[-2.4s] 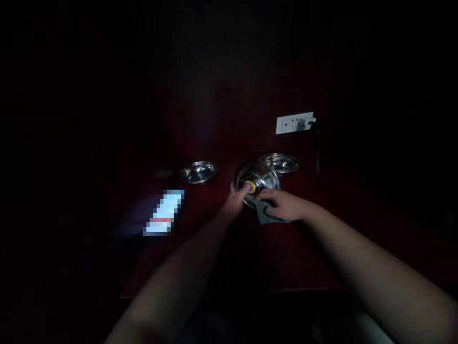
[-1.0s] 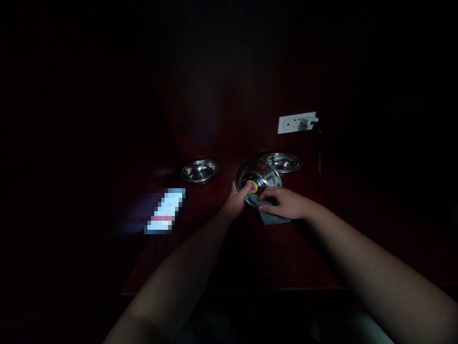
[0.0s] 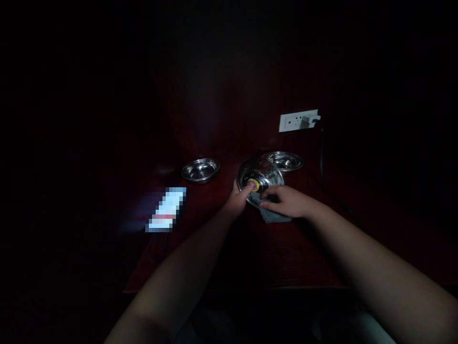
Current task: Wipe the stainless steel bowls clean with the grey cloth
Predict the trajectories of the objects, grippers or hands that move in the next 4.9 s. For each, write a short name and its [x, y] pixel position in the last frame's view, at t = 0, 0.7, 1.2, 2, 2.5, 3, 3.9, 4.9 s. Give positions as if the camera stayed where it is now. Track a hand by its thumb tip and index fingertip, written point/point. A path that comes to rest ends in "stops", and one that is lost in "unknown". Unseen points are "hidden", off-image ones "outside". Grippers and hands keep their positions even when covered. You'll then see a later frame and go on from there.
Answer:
right hand: [261, 206]/[260, 202] [262, 215]/[255, 204] [261, 214]/[255, 204] [264, 209]/[260, 207] [262, 207]/[258, 207] [267, 204]/[264, 206] [263, 206]/[260, 207] [267, 205]/[263, 208]

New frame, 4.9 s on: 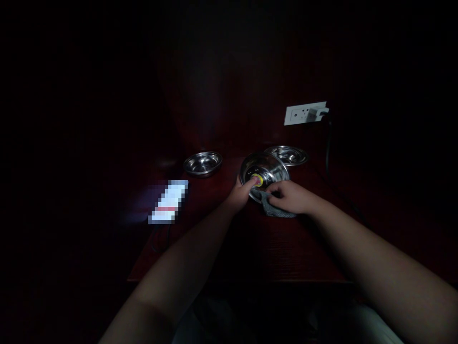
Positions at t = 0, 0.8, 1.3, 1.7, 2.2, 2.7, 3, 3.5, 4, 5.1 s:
grey cloth: [273, 206] [269, 205] [269, 206] [265, 203] [269, 205] stops
right hand: [270, 200]/[265, 202] [264, 200]/[255, 199] [263, 201]/[258, 201] [261, 204]/[250, 194] [265, 202]/[260, 202] [265, 202]/[260, 202] [265, 202]/[260, 202] [265, 202]/[260, 202] stops

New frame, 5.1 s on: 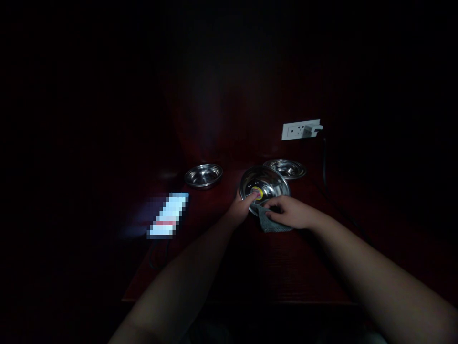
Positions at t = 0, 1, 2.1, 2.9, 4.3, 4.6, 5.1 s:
left hand: [258, 192]/[251, 183] [258, 192]/[251, 184] [265, 200]/[258, 185] [262, 198]/[253, 185] [261, 197]/[251, 184] [253, 188]/[248, 182] [262, 196]/[252, 182]

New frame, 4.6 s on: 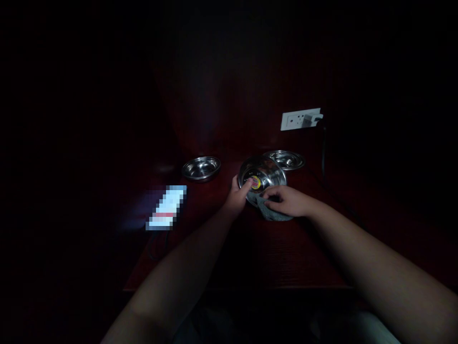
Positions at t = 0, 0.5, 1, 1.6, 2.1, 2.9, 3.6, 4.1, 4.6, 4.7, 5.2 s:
left hand: [251, 179]/[246, 174] [261, 186]/[250, 173] [260, 186]/[249, 173] [261, 189]/[249, 173] [260, 187]/[249, 174] [260, 187]/[248, 174] [259, 186]/[249, 174] [255, 181]/[249, 176] [256, 181]/[249, 176] [255, 180]/[248, 175] [259, 188]/[248, 176]
right hand: [265, 204]/[263, 206] [266, 203]/[264, 204] [268, 202]/[266, 204] [266, 203]/[263, 206] [267, 203]/[265, 204] [264, 209]/[260, 203] [265, 216]/[258, 203] stops

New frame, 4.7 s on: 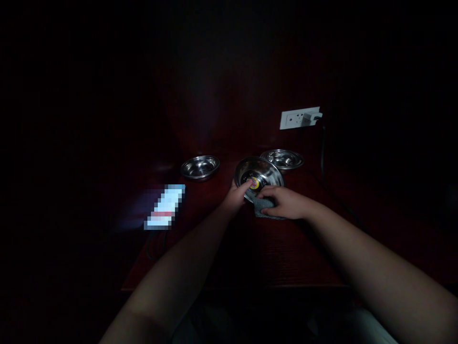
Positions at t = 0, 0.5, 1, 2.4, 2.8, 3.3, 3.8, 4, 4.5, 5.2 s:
grey cloth: [265, 206] [265, 207] [266, 209] [264, 200] [261, 193] [261, 192] [261, 193] [262, 194] [263, 197] [264, 198]
left hand: [253, 179]/[247, 174] [258, 187]/[246, 175] stops
right hand: [263, 212]/[256, 202] [263, 211]/[256, 200] [260, 204]/[256, 201] [261, 196]/[255, 191] [260, 198]/[256, 187] [260, 199]/[256, 186] [261, 200]/[255, 187] [261, 200]/[256, 191] [261, 200]/[257, 198] [259, 202]/[255, 203]

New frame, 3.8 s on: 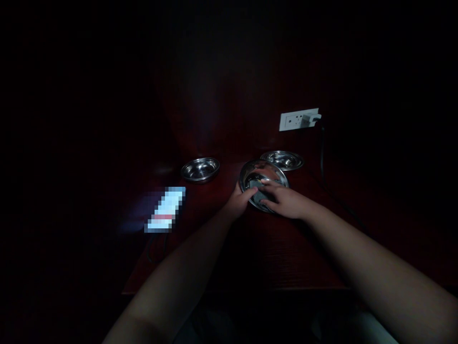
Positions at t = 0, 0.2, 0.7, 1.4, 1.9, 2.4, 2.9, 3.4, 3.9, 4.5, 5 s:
grey cloth: [262, 195] [262, 196] [263, 199] [264, 200] [264, 200] [267, 199] [266, 199] [268, 198] [268, 196] [274, 189] [270, 180]
right hand: [261, 202]/[256, 189] [261, 202]/[257, 193] [262, 202]/[257, 200] [259, 204]/[255, 205] [260, 213]/[252, 205] [265, 203]/[259, 204] [262, 202]/[255, 203] [265, 206]/[268, 211] [264, 207]/[261, 210] [268, 203]/[266, 206] [266, 186]/[261, 187]

